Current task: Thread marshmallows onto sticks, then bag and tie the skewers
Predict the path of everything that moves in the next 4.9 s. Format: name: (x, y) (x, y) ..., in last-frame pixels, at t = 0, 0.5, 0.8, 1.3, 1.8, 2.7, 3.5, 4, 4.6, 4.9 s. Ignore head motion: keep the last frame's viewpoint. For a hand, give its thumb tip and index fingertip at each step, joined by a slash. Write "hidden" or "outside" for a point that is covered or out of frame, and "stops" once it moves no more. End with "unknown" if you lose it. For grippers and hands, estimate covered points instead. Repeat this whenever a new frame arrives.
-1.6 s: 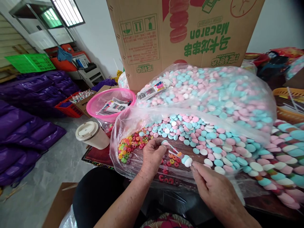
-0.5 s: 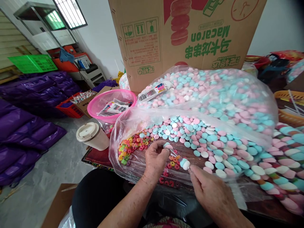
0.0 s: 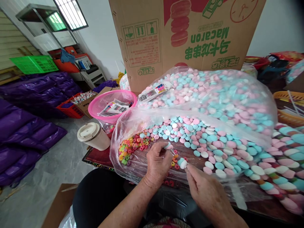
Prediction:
pastel marshmallow skewer: (181, 163) (179, 161) (176, 156) (181, 162) (184, 159) (180, 163) stops
pale pink and blue marshmallow pair: (168, 146) (168, 148) (171, 151) (179, 156) (179, 152) (175, 157) (173, 155) (173, 156) stops
left hand: (169, 151)/(168, 146) (168, 151)/(170, 148) (171, 155)/(172, 149) (177, 148)/(180, 151) (161, 140)/(163, 139) (158, 141)/(159, 142) (165, 150)/(166, 149) (167, 150)/(167, 149) (173, 156)/(172, 158) (172, 155)/(172, 157)
right hand: (188, 172)/(186, 176) (184, 168)/(184, 178) (181, 164)/(177, 168) (185, 166)/(184, 174) (189, 166)/(190, 175) (186, 169)/(187, 177) (185, 169)/(185, 178) (186, 174)/(188, 182) (185, 169)/(185, 179) (185, 167)/(189, 178)

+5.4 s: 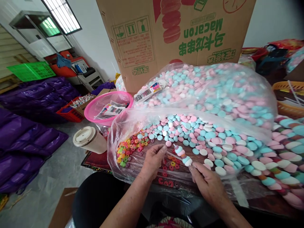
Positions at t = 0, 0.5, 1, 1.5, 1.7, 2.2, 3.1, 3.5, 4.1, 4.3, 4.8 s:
pastel marshmallow skewer: (185, 158) (178, 158) (179, 161) (178, 159) (180, 160) (178, 160) (166, 140) (170, 138) (178, 151) (181, 157) (179, 158)
pale pink and blue marshmallow pair: (180, 151) (174, 151) (178, 155) (174, 154) (176, 155) (174, 155) (170, 141) (168, 133) (174, 146) (176, 152) (174, 153)
left hand: (169, 148)/(170, 150) (171, 146)/(175, 150) (178, 149)/(180, 151) (150, 143)/(152, 143) (154, 143)/(154, 142) (165, 146)/(165, 144) (159, 143)/(160, 140) (167, 143)/(168, 141) (173, 147)/(171, 144) (167, 144)/(165, 141) (165, 148)/(164, 143)
right hand: (189, 166)/(191, 177) (183, 165)/(185, 177) (183, 167)/(183, 176) (184, 167)/(189, 178) (185, 168)/(189, 180) (184, 168)/(187, 178) (170, 143)/(169, 145) (169, 145)/(168, 146) unknown

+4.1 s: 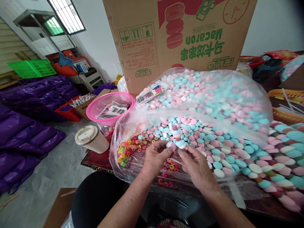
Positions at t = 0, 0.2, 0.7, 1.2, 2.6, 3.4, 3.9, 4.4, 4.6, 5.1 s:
pastel marshmallow skewer: (179, 152) (182, 158) (180, 159) (178, 158) (174, 159) (164, 155) outside hidden hidden hidden
white stick for blue marshmallow skewer: hidden hidden hidden hidden hidden (183, 162) (183, 162) (183, 162) (182, 163) (186, 156)
pale pink and blue marshmallow pair: (175, 147) (178, 153) (175, 154) (174, 153) (171, 155) (160, 152) hidden hidden hidden hidden
pink marshmallow pair: (171, 146) (165, 144) (165, 144) (166, 143) hidden (162, 144) hidden hidden hidden hidden
left hand: (175, 148)/(172, 145) (169, 144)/(166, 142) (167, 148)/(165, 144) (167, 147)/(167, 143) unknown

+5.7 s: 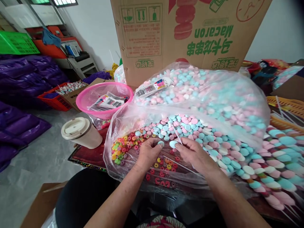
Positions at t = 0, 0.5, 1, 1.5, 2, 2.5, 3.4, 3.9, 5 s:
white stick for blue marshmallow skewer: (178, 136) (177, 147) (175, 156) (174, 159) (171, 152) (178, 151) (171, 162) stops
blue marshmallow: (161, 144) (169, 150) (165, 149) (166, 150) (172, 154) (180, 153) (172, 164) stops
left hand: (163, 144)/(163, 144) (175, 154)/(174, 149) (168, 152)/(167, 148) (166, 155)/(169, 149) (169, 159)/(173, 154) (163, 155)/(162, 141) (155, 148)/(154, 149) (160, 152)/(158, 149) (158, 158)/(159, 158)
right hand: (175, 145)/(173, 148) (173, 152)/(171, 152) (186, 169)/(177, 155) (182, 171)/(173, 157) (180, 166)/(172, 157) (184, 162)/(180, 164) (178, 172)/(177, 179) (179, 170)/(178, 179) (179, 171)/(180, 180)

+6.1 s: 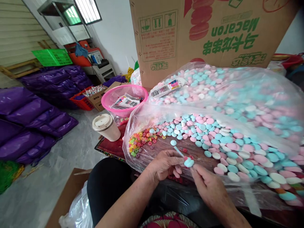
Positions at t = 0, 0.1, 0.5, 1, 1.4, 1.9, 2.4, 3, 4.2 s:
white stick for blue marshmallow skewer: (188, 161) (196, 155) (183, 161) (185, 160) (184, 160) (185, 160) (190, 154) (182, 134) (183, 142)
blue marshmallow: (189, 163) (197, 156) (184, 163) (186, 162) (184, 161) (186, 161) (191, 156) (181, 134) (183, 142)
blue marshmallow: (173, 142) (173, 142) (173, 142) (173, 142) (173, 142) (173, 142) (174, 142) (168, 142) (178, 147)
red candy ring: hidden (195, 152) (181, 159) (183, 158) (181, 158) (182, 157) (189, 151) hidden hidden
left hand: (182, 158)/(182, 157) (170, 150)/(171, 149) (157, 146)/(158, 146) (173, 148)/(171, 146) (174, 145)/(173, 149) (177, 148)/(176, 146) (174, 144)/(175, 144) (170, 143)/(168, 142) (180, 147)/(182, 147)
right hand: (193, 167)/(194, 177) (197, 165)/(198, 174) (187, 169)/(187, 177) (191, 168)/(192, 178) (190, 168)/(190, 178) (189, 167)/(192, 177) (194, 161)/(196, 173) (183, 139)/(181, 142) (182, 148)/(181, 153)

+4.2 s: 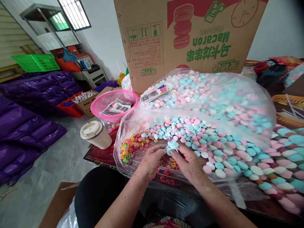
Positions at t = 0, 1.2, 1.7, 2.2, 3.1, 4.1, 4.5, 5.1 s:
white stick for blue marshmallow skewer: (173, 144) (178, 159) (174, 160) (184, 152) (178, 161) (175, 159) (172, 160) (171, 160)
blue marshmallow: (173, 144) (178, 160) (174, 161) (185, 153) (178, 162) (176, 159) (172, 160) (172, 162)
blue marshmallow: (169, 150) (163, 147) (165, 148) (167, 148) (163, 148) (163, 148) (164, 150) (168, 154)
left hand: (170, 150)/(172, 150) (164, 152)/(165, 145) unknown
right hand: (172, 151)/(172, 156) (185, 168)/(180, 172) (180, 168)/(176, 173) (188, 163)/(183, 166) (187, 172)/(182, 175) (185, 171)/(179, 168) (181, 170)/(176, 171) (177, 166)/(175, 176)

